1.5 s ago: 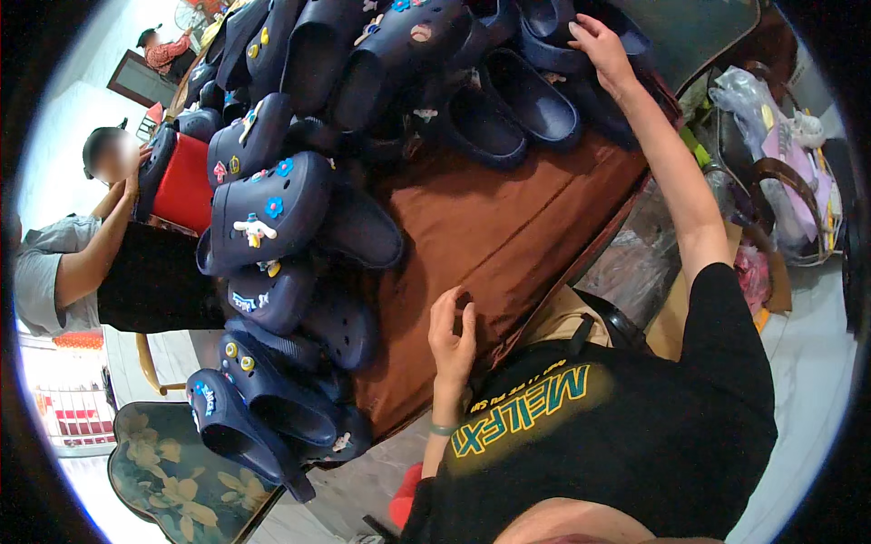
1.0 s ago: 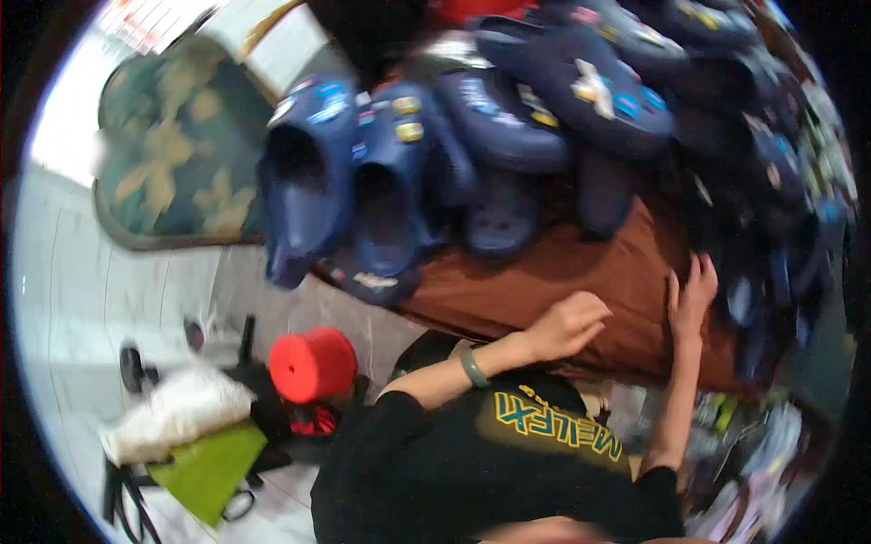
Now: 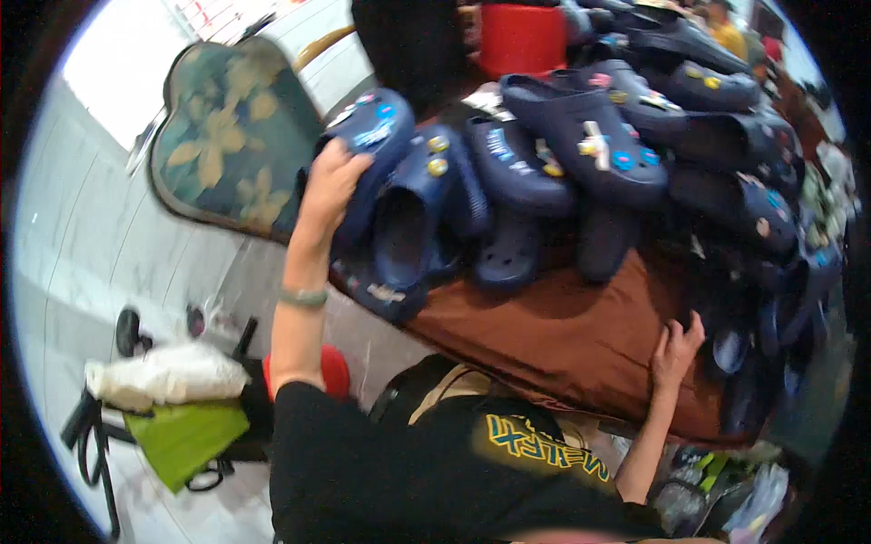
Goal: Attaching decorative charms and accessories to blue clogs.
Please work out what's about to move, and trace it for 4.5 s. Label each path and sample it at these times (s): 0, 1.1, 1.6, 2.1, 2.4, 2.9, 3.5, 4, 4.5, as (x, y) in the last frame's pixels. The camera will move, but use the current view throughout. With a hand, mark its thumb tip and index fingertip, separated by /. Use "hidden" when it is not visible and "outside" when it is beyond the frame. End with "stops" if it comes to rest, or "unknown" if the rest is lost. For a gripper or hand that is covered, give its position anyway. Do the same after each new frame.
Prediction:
navy clog with Alice charm: (362, 152) (586, 329) (579, 328) (574, 329) (573, 330) (585, 327) (587, 331) (591, 331) (582, 331)
white cartoon dog charm: (342, 116) (619, 316) (620, 315) (613, 318) (609, 311) (682, 303) (675, 335) (669, 357) (664, 332)
blue flower charm: (386, 112) (630, 356) (631, 353) (631, 355) (631, 354) (632, 353) (627, 357) (645, 329) (661, 302)
blue Alice banner charm: (374, 135) (603, 364) (604, 363) (605, 364) (604, 363) (606, 364) (602, 362) stops
small pink and teal charm: (366, 98) (647, 329) hidden hidden hidden hidden hidden hidden hidden
left hand: (369, 154)/(349, 161) (606, 350)/(613, 337) (605, 351)/(612, 347) (607, 354)/(611, 351) (603, 353)/(602, 354) (606, 358)/(616, 355) (593, 363)/(609, 349) (598, 360)/(612, 346) (609, 324)/(606, 342)
right hand: (669, 329)/(674, 321) (638, 337)/(644, 312) (642, 319)/(639, 311) (617, 305)/(611, 302) (608, 320)/(608, 307) (674, 295)/(666, 307) (614, 364)/(628, 349) (658, 353)/(663, 346) (628, 360)/(646, 338)

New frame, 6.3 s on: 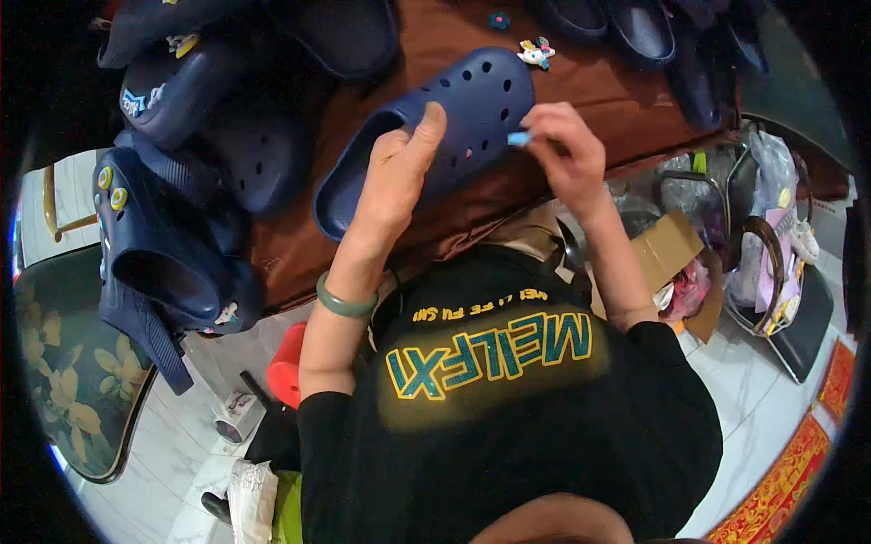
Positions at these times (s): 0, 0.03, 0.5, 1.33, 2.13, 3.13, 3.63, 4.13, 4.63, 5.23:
navy clog with Alice charm: (423, 133) (424, 133) (420, 140) (413, 127) (414, 133) (417, 131) (420, 131) (417, 131) (422, 152) (413, 154)
blue Alice banner charm: (519, 139) (523, 128) (459, 180) (477, 136) (478, 146) (479, 155) (473, 155) (469, 145) (470, 183) (467, 187)
left hand: (439, 104)/(466, 128) (435, 103)/(464, 130) (416, 96)/(462, 134) (448, 122)/(457, 151) (463, 169)/(468, 149) (463, 165)/(464, 141) (462, 170)/(462, 144) (462, 170)/(453, 153) (455, 195)/(455, 176) (450, 156)/(464, 137)
right hand: (519, 146)/(525, 138) (528, 137)/(534, 126) (485, 178)/(483, 164) (468, 145)/(483, 122) (477, 155)/(488, 130) (485, 161)/(493, 144) (480, 161)/(488, 145) (470, 147)/(487, 113) (536, 79)/(535, 60) (536, 58)/(537, 35)

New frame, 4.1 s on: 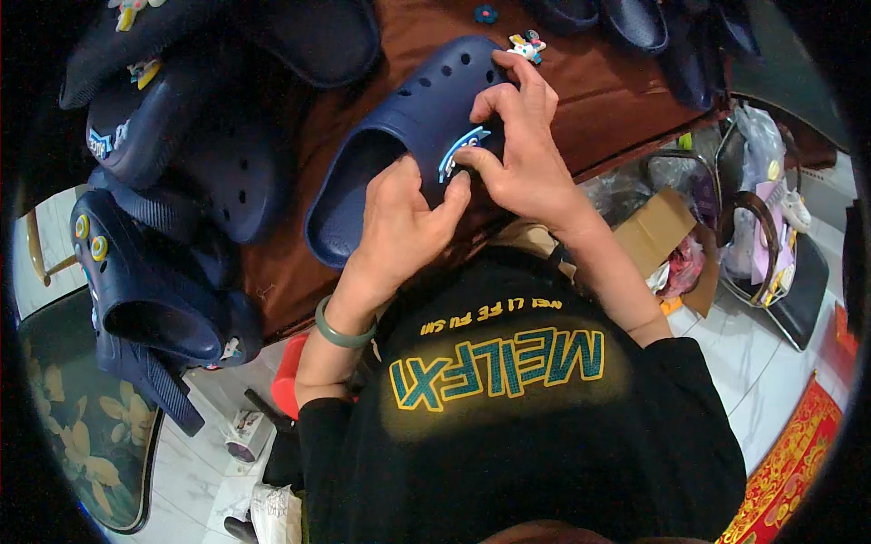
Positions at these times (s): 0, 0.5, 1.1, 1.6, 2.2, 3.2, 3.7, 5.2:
navy clog with Alice charm: (406, 139) (413, 161) (406, 166) (396, 176) (391, 181) (406, 169) stops
white cartoon dog charm: (525, 48) (521, 48) (517, 39) (470, 81) (423, 119) (441, 113) stops
blue flower charm: (486, 14) (486, 14) (486, 14) (486, 14) (486, 14) (489, 11) (482, 90) (481, 96)
blue Alice banner charm: (463, 150) (466, 189) (466, 197) (467, 194) (468, 198) (471, 191) stops
small pink and teal charm: hidden hidden hidden (516, 25) (516, 25) (516, 25) (516, 25) (541, 89)
left hand: (457, 176)/(445, 159) (452, 205)/(450, 183) (447, 167)/(458, 143) (457, 167)/(467, 142) (458, 172)/(465, 158) (455, 167)/(472, 158) stops
right hand: (464, 151)/(480, 115) (525, 73)/(524, 52) (522, 49)/(522, 25) (486, 93)/(482, 70) (465, 133)/(445, 96) (494, 16)/(485, 1) (509, 105)/(495, 85) (545, 100)/(540, 79)

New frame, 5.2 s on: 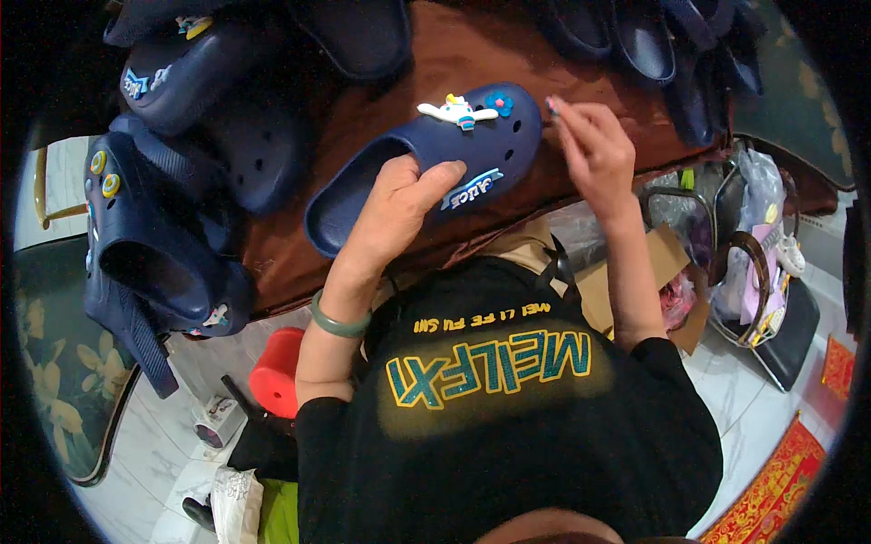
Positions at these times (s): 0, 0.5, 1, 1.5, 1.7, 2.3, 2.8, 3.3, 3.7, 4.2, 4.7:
navy clog with Alice charm: (423, 158) (424, 169) (419, 152) (452, 133) (487, 88) (643, 40) hidden outside outside hidden hidden
navy clog with yellow charms: (143, 238) (143, 238) (143, 238) (143, 238) (143, 238) (143, 238) (143, 238) (123, 208) (122, 260) (455, 160) (468, 168)
white cartoon dog charm: (457, 112) (457, 117) (455, 105) (444, 83) (456, 55) (631, 18) outside hidden hidden hidden hidden
blue flower charm: (498, 103) (498, 111) (498, 93) (487, 62) (488, 18) outside hidden hidden hidden hidden hidden
blue Alice banner charm: (471, 190) (472, 196) (474, 182) (479, 157) (523, 119) (697, 61) hidden hidden hidden hidden hidden
small pink and teal charm: (553, 105) (498, 162) (498, 148) (518, 119) (546, 66) (706, 12) hidden hidden hidden hidden hidden
white cartoon dog charm: hidden hidden hidden hidden hidden hidden (126, 209) (115, 221) (197, 177) (465, 122) (471, 115)
small round pale blue charm: hidden hidden hidden hidden hidden hidden (107, 157) (199, 125) (346, 108) (550, 136) hidden
round yellow charm: (98, 162) (98, 162) (98, 162) (98, 162) (98, 162) (98, 162) (98, 162) (98, 163) (72, 209) (564, 181) (573, 184)
round yellow charm: (110, 185) (110, 185) (110, 185) (110, 185) (110, 185) (110, 185) (110, 185) (110, 185) (98, 241) (523, 204) (537, 195)
left hand: (464, 164)/(478, 159) (461, 173)/(475, 168) (452, 160)/(459, 162) (454, 129)/(471, 126) (500, 134)/(499, 127) (494, 205)/(498, 167) (463, 195)/(465, 173) (126, 258)/(123, 227) (102, 299)/(104, 253) (483, 191)/(495, 162) (513, 173)/(518, 170)
right hand: (555, 119)/(553, 98) (527, 193)/(512, 152) (523, 194)/(509, 145) (528, 193)/(537, 155) (502, 212)/(537, 135) (679, 103)/(698, 73) unknown

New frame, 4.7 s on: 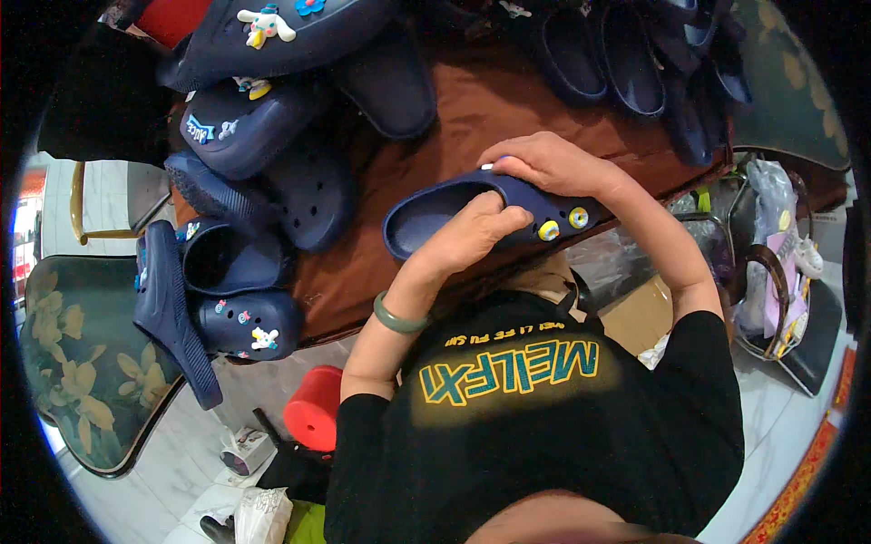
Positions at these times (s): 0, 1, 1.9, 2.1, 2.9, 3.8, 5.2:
navy clog with yellow charms: (490, 211) (483, 201) (484, 201) (486, 202) (488, 199) (473, 185) (423, 157)
white cartoon dog charm: (489, 166) (510, 102) stops
small pink and teal charm: (538, 161) (541, 158) hidden hidden hidden hidden (585, 158)
small round pale blue charm: hidden hidden (562, 173) (562, 171) hidden hidden (597, 119)
round yellow charm: (578, 218) (571, 202) (571, 203) (571, 203) (571, 204) (564, 152) (551, 106)
round yellow charm: (548, 230) (543, 219) (543, 221) (543, 221) (542, 221) (548, 176) hidden
left hand: (527, 212)/(532, 210) (516, 206)/(521, 211) (522, 214)/(525, 214) (529, 206)/(516, 228) (523, 209)/(511, 225) (502, 184)/(515, 182) (386, 144)/(390, 141)
right hand: (499, 167)/(482, 160) (538, 166)/(520, 141) (545, 157)/(526, 140) (556, 184)/(531, 136) (546, 133)/(537, 135) (542, 178)/(531, 131) (586, 207)/(576, 189)

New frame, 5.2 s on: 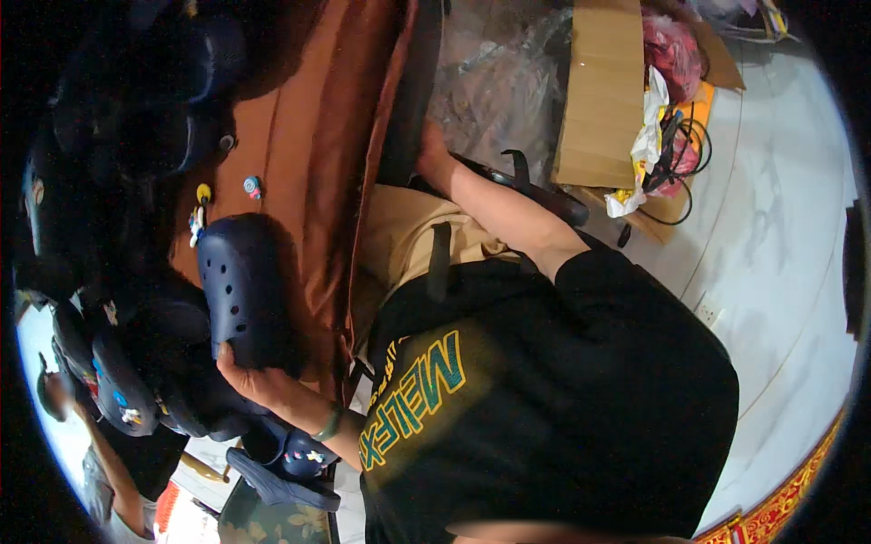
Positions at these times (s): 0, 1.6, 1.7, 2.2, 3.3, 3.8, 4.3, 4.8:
navy clog with yellow charms: (248, 296) hidden hidden (241, 312) (232, 335) (276, 352) (288, 332) (290, 334)
white cartoon dog charm: (197, 224) (197, 224) (197, 224) (197, 224) (197, 224) (197, 224) (237, 275) (253, 322)
round yellow charm: hidden hidden hidden hidden (268, 169) (231, 200) (200, 231) (200, 231)
left hand: (216, 349)/(224, 322) (371, 250)/(365, 185) (368, 235)/(360, 177) (385, 166)/(394, 107) (280, 353)/(264, 356) (323, 375)/(300, 365) (307, 327)/(320, 335) (315, 328)/(322, 340)
right hand: (412, 104)/(386, 105) (463, 151)/(464, 143) (468, 143)/(469, 136) (506, 106)/(507, 104) (298, 139)/(280, 136) (224, 183)/(213, 179) (254, 251)/(231, 256) (276, 298)/(250, 300)

